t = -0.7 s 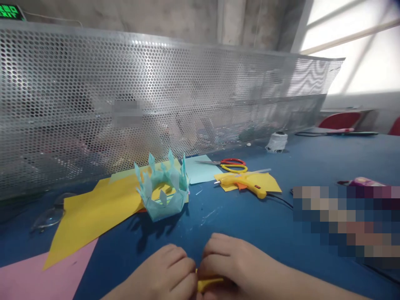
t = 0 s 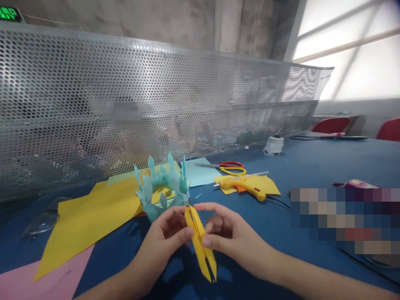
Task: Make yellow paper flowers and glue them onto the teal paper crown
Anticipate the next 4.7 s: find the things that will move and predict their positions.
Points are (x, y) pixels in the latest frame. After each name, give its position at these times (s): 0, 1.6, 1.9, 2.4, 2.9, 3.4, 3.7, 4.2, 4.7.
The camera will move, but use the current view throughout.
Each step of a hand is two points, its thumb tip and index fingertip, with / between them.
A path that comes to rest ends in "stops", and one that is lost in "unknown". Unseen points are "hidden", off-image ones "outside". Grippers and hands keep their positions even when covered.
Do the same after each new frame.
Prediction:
small folded yellow paper: (200, 242) (206, 246) (205, 241) (202, 231) (207, 235) (206, 239) (201, 231) (196, 234) (194, 243)
left hand: (197, 227)/(193, 216) (201, 259)/(206, 240) (202, 247)/(209, 244) (201, 236)/(207, 227) (201, 237)/(208, 223) (203, 235)/(210, 226) (200, 229)/(204, 220) (199, 223)/(199, 221) (202, 240)/(196, 234)
right hand: (197, 241)/(192, 213) (209, 246)/(207, 254) (208, 235)/(203, 240) (213, 235)/(199, 231) (215, 235)/(198, 231) (209, 231)/(204, 235) (214, 236)/(199, 227) (215, 244)/(191, 231) (195, 244)/(195, 234)

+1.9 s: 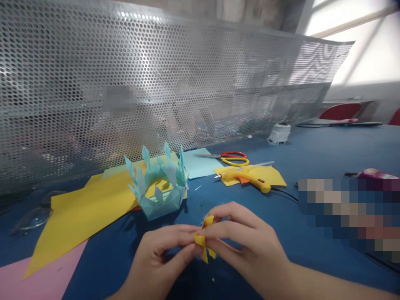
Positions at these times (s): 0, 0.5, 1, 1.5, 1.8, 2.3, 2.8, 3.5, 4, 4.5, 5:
small folded yellow paper: (204, 240) (200, 229) (205, 234) (205, 238) (199, 229) (193, 232) (191, 242) (193, 248) (195, 247) (196, 250) (197, 259)
left hand: (201, 246)/(208, 244) (199, 234)/(206, 225) (199, 236)/(207, 221) (201, 233)/(209, 224) (197, 226)/(202, 216) (196, 220)/(197, 218) (200, 240)/(193, 232) (198, 246)/(196, 232) (203, 233)/(198, 235) (206, 230)/(200, 238) (201, 250)/(197, 247)
right hand: (207, 234)/(201, 240) (213, 235)/(197, 229) (215, 235)/(196, 230) (208, 230)/(202, 232) (214, 236)/(196, 223) (214, 243)/(187, 229) (192, 243)/(192, 232) (195, 247)/(196, 246) (195, 243)/(200, 241) (195, 247)/(200, 243) (197, 252)/(199, 248)

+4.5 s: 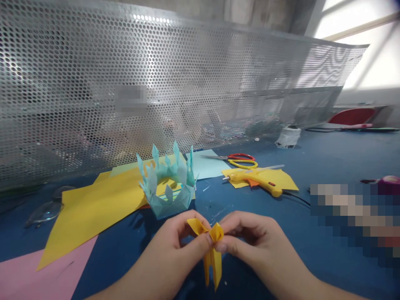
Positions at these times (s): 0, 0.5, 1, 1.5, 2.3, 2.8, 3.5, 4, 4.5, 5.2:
small folded yellow paper: (211, 250) (213, 260) (211, 261) (208, 258) (208, 258) (210, 251) (214, 239) (214, 242) (211, 243) (205, 225)
left hand: (222, 231)/(215, 238) (217, 250)/(212, 248) (207, 248)/(208, 263) (206, 241)/(204, 256) (209, 245)/(209, 226) (213, 238)/(206, 210) (221, 257)/(212, 214) (225, 255)/(221, 241) (224, 258)/(222, 239) (213, 231)/(192, 203)
right hand: (210, 248)/(215, 243) (212, 253)/(215, 249) (207, 256)/(207, 242) (204, 256)/(208, 245) (206, 266)/(214, 259) (205, 242)/(218, 245) (205, 242)/(217, 251) (210, 244)/(211, 242) (214, 234)/(218, 236) (215, 230)/(211, 227)

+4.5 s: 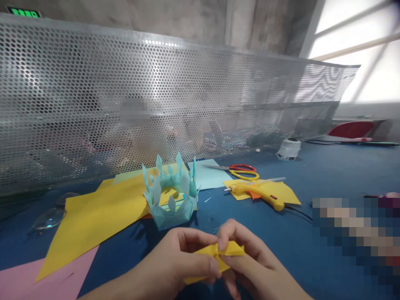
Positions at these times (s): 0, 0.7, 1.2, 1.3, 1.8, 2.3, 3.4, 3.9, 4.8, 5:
small folded yellow paper: (214, 257) (208, 239) (202, 250) (207, 249) (209, 244) (208, 248) (213, 242) (210, 245) (206, 259) (204, 252)
left hand: (227, 274)/(224, 254) (216, 246)/(194, 215) (218, 246)/(197, 223) (221, 249)/(199, 222) (216, 244)/(203, 221) (213, 246)/(200, 221) (217, 246)/(204, 228) (227, 263)/(213, 250) (233, 275)/(214, 254) (228, 262)/(211, 249)
right hand: (218, 248)/(220, 251) (219, 245)/(213, 241) (228, 263)/(205, 255) (238, 239)/(213, 254) (216, 242)/(213, 251) (213, 245)/(221, 261) (216, 230)/(214, 246) (222, 252)/(214, 248) (229, 274)/(214, 267) (226, 262)/(215, 260)

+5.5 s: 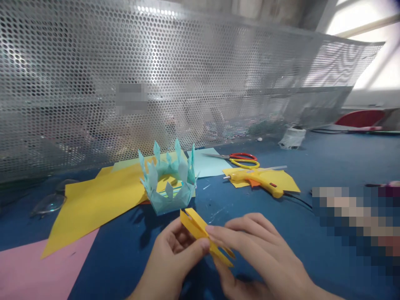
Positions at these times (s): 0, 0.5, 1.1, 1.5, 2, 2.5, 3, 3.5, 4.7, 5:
small folded yellow paper: (205, 236) (201, 235) (199, 244) (200, 243) (219, 264) (221, 264) (221, 264) (220, 251) stops
left hand: (215, 238)/(206, 225) (214, 238)/(207, 236) (216, 242)/(209, 253) (218, 248)/(210, 251) (230, 271)/(213, 248) (223, 260)/(222, 247) (211, 254)/(220, 248) (218, 251)/(222, 248) (215, 241)/(206, 220) (222, 248)/(209, 224)
right hand: (222, 247)/(207, 236) (211, 233)/(210, 238) (218, 243)/(212, 254) (217, 244)/(222, 264) (212, 247)/(198, 235) (217, 258)/(230, 249) (221, 241)/(236, 252) (230, 244)/(231, 254) (231, 246)/(222, 254) (230, 245)/(226, 256)

